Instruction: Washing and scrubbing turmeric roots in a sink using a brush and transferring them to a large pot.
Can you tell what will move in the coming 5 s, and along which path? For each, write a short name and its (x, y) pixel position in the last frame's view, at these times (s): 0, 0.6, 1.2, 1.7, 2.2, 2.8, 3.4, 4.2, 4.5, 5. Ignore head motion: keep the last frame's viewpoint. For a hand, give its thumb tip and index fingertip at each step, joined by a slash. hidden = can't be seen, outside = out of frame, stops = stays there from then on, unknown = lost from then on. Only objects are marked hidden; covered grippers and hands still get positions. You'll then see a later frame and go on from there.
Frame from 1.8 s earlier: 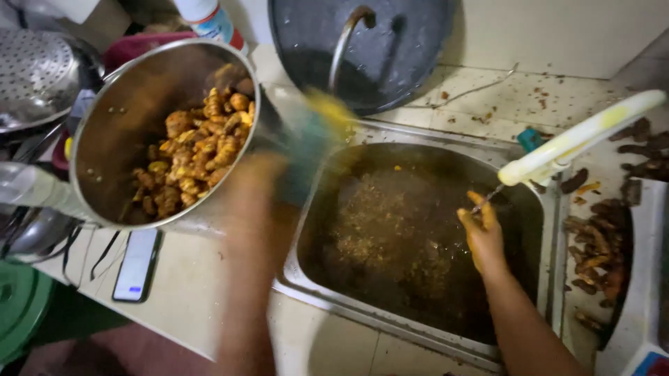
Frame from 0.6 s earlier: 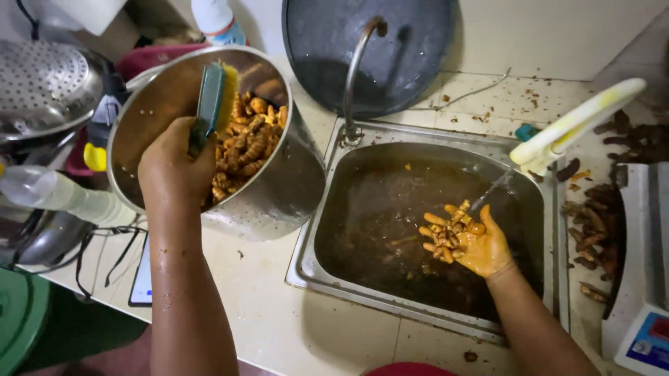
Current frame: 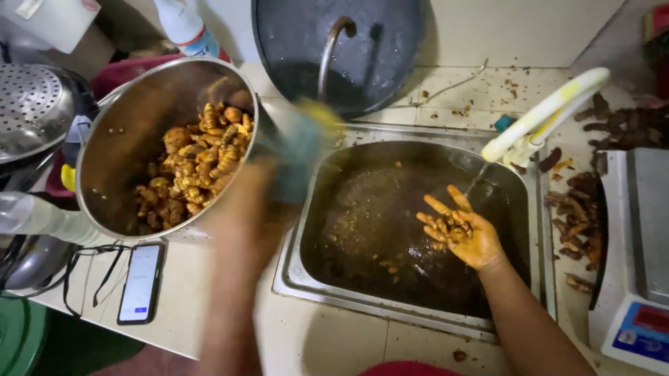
teal scrub brush with yellow bristles: (303, 148) (460, 202) (461, 201) (443, 201) (461, 208) (457, 205) (458, 189) (444, 182) (450, 204) (450, 209)
handful of small turmeric roots: (451, 228) (465, 219) (467, 216) (476, 209) (476, 227) (464, 222) (474, 210) (456, 209) stops
left hand: (302, 201)/(279, 163) (449, 234)/(458, 203) (455, 235)/(459, 214) (438, 227)/(440, 204) (456, 238)/(461, 211) (451, 235)/(455, 208) (455, 204)/(454, 184) (444, 189)/(432, 180) (448, 230)/(445, 206) (446, 237)/(441, 213)
right hand: (459, 212)/(451, 188) (480, 192)/(452, 182) (469, 189)/(445, 180) (499, 182)/(468, 174) (476, 192)/(453, 179) (466, 196)/(447, 185) (479, 179)/(465, 181) (467, 190)/(461, 191) (468, 183)/(463, 179) (459, 193)/(453, 187)

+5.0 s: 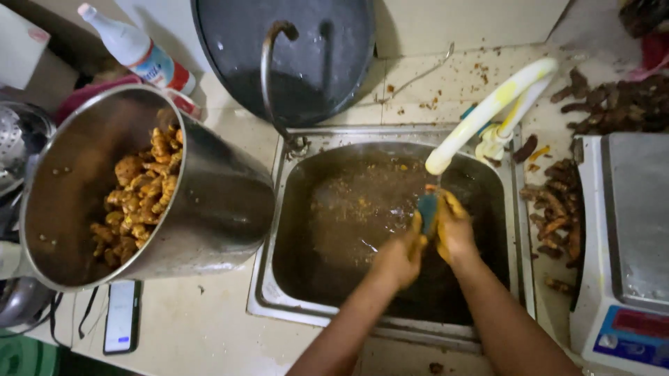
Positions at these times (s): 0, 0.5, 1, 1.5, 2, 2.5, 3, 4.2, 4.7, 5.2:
teal scrub brush with yellow bristles: (426, 214) (418, 202) (427, 217) (432, 211) (415, 198) (422, 194) (417, 203) (417, 188) (413, 218) (421, 224)
handful of small turmeric roots: (441, 214) (438, 213) (447, 201) (451, 200) (431, 204) (436, 205) (433, 215) (428, 210) (437, 201) (444, 205)
left hand: (423, 244)/(419, 218) (416, 230)/(410, 202) (424, 247)/(418, 217) (430, 244)/(422, 211) (414, 223)/(406, 197) (423, 223)/(414, 197) (417, 231)/(411, 202) (416, 218)/(408, 189) (409, 250)/(405, 218) (416, 253)/(413, 224)
right hand: (438, 193)/(432, 187) (438, 192)/(433, 183) (441, 193)/(447, 175) (444, 190)/(449, 174) (427, 200)/(430, 184) (432, 198)/(434, 187) (428, 200)/(431, 198) (425, 205)/(428, 186) (439, 194)/(437, 177) (445, 193)/(446, 179)

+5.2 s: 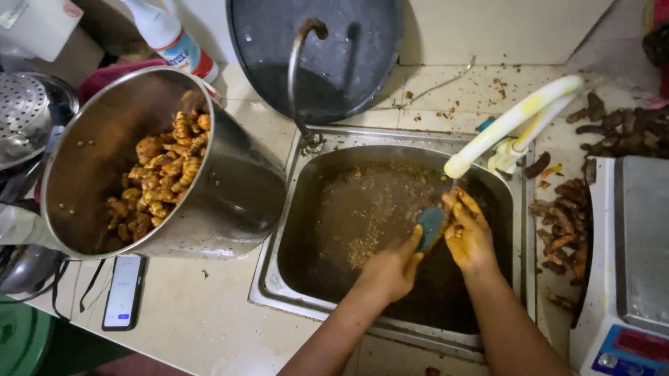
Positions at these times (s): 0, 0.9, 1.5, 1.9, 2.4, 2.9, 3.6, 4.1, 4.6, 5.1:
teal scrub brush with yellow bristles: (429, 230) (447, 200) (447, 222) (429, 188) (406, 187) (408, 182) (419, 185) (356, 201) (86, 180) (433, 222)
handful of small turmeric roots: (452, 214) (466, 216) (446, 202) (449, 215) (439, 210) (445, 213) (444, 216) (446, 224) (444, 217) (442, 216)
left hand: (421, 258)/(421, 230) (448, 230)/(441, 200) (441, 251)/(446, 239) (445, 217)/(432, 197) (416, 195)/(418, 197) (423, 204)/(410, 201) (428, 202)/(422, 210) (364, 234)/(359, 214) (120, 210)/(65, 180) (413, 250)/(416, 220)
right hand: (454, 202)/(457, 188) (474, 197)/(460, 186) (463, 200)/(447, 190) (462, 191)/(446, 184) (466, 207)/(437, 181) (467, 212)/(440, 182) (448, 210)/(436, 192) (442, 213)/(428, 190) (477, 194)/(435, 187) (494, 199)/(432, 186)

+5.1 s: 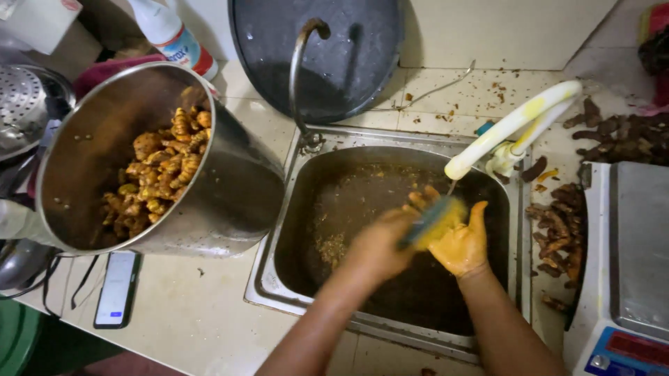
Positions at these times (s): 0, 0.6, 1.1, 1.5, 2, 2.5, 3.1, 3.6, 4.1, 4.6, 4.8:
teal scrub brush with yellow bristles: (430, 223) (468, 210) (503, 163) (429, 199) (440, 227) (441, 224) (423, 210) (464, 261) (447, 256) (423, 229) (372, 195)
left hand: (409, 251)/(413, 221) (449, 229)/(446, 207) (492, 200)/(492, 177) (428, 216)/(427, 205) (443, 257)/(442, 229) (441, 246)/(438, 224) (424, 238)/(419, 210) (451, 283)/(451, 255) (438, 287)/(443, 249) (417, 269)/(423, 250) (380, 237)/(380, 220)
right hand: (490, 202)/(429, 187) (482, 205)/(445, 193) (474, 201)/(452, 191) (483, 192)/(443, 180) (466, 202)/(447, 195) (447, 210)/(433, 202) (463, 206)/(436, 199) (452, 321)/(442, 297) (438, 289)/(437, 267) (419, 206)/(406, 200) (416, 182)/(400, 172)

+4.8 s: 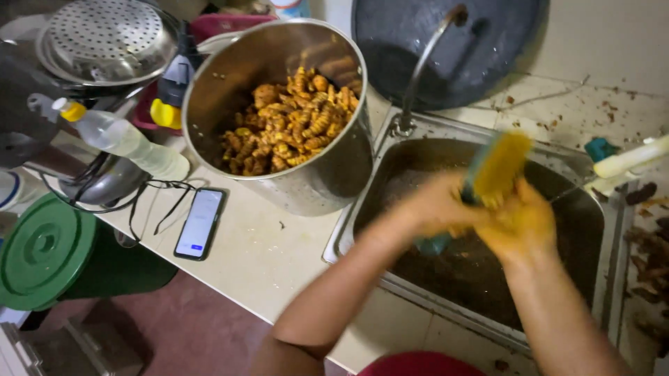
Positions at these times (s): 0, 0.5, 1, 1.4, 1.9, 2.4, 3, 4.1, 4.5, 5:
teal scrub brush with yellow bristles: (489, 175) (306, 55) (333, 70) (330, 67) (321, 70) (311, 31) (532, 220) (517, 223) (507, 220) (516, 231)
handful of knobby turmeric roots: hidden hidden hidden (475, 256) (524, 208) (527, 215) (511, 207) (505, 208) (518, 217) (511, 212)
left hand: (492, 216)/(490, 202) (292, 91)/(295, 76) (306, 100)/(310, 85) (305, 95)/(304, 83) (302, 99)/(303, 84) (291, 59)/(284, 13) (523, 240)/(517, 218) (512, 246)/(505, 224) (498, 239)/(493, 211) (508, 253)/(504, 232)
right hand: (514, 176)/(500, 164) (495, 203)/(492, 200) (438, 252)/(427, 241) (474, 240)/(455, 233) (542, 199)/(518, 178) (561, 196)/(527, 186) (527, 204)/(514, 191) (529, 207)/(509, 195) (536, 204)/(518, 194) (530, 205)/(518, 203)

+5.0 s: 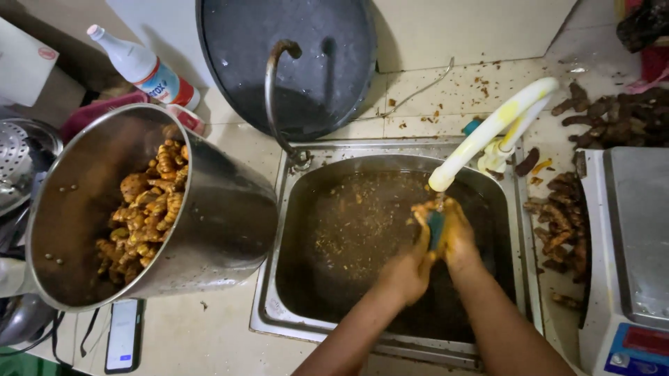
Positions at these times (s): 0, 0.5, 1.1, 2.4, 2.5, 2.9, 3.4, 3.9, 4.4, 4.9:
teal scrub brush with yellow bristles: (436, 231) (409, 200) (436, 201) (429, 198) (435, 214) (419, 195) (419, 218) (426, 215) (415, 205) (419, 196)
handful of knobby turmeric roots: (432, 210) (430, 211) (443, 217) (438, 223) (437, 221) (430, 214) (433, 212) (438, 215) (423, 239) (429, 227)
left hand: (433, 257)/(429, 234) (418, 216)/(404, 191) (435, 228)/(427, 194) (430, 225)/(424, 196) (436, 243)/(429, 214) (419, 220)/(410, 192) (418, 245)/(412, 216) (424, 243)/(425, 215) (429, 217)/(416, 193) (438, 205)/(424, 184)
right hand: (445, 198)/(435, 199) (436, 199)/(432, 191) (458, 197)/(446, 200) (441, 204)/(438, 202) (450, 197)/(445, 196) (430, 205)/(430, 196) (433, 198)/(421, 191) (433, 203)/(431, 187) (418, 223)/(411, 224) (422, 220)/(416, 216)

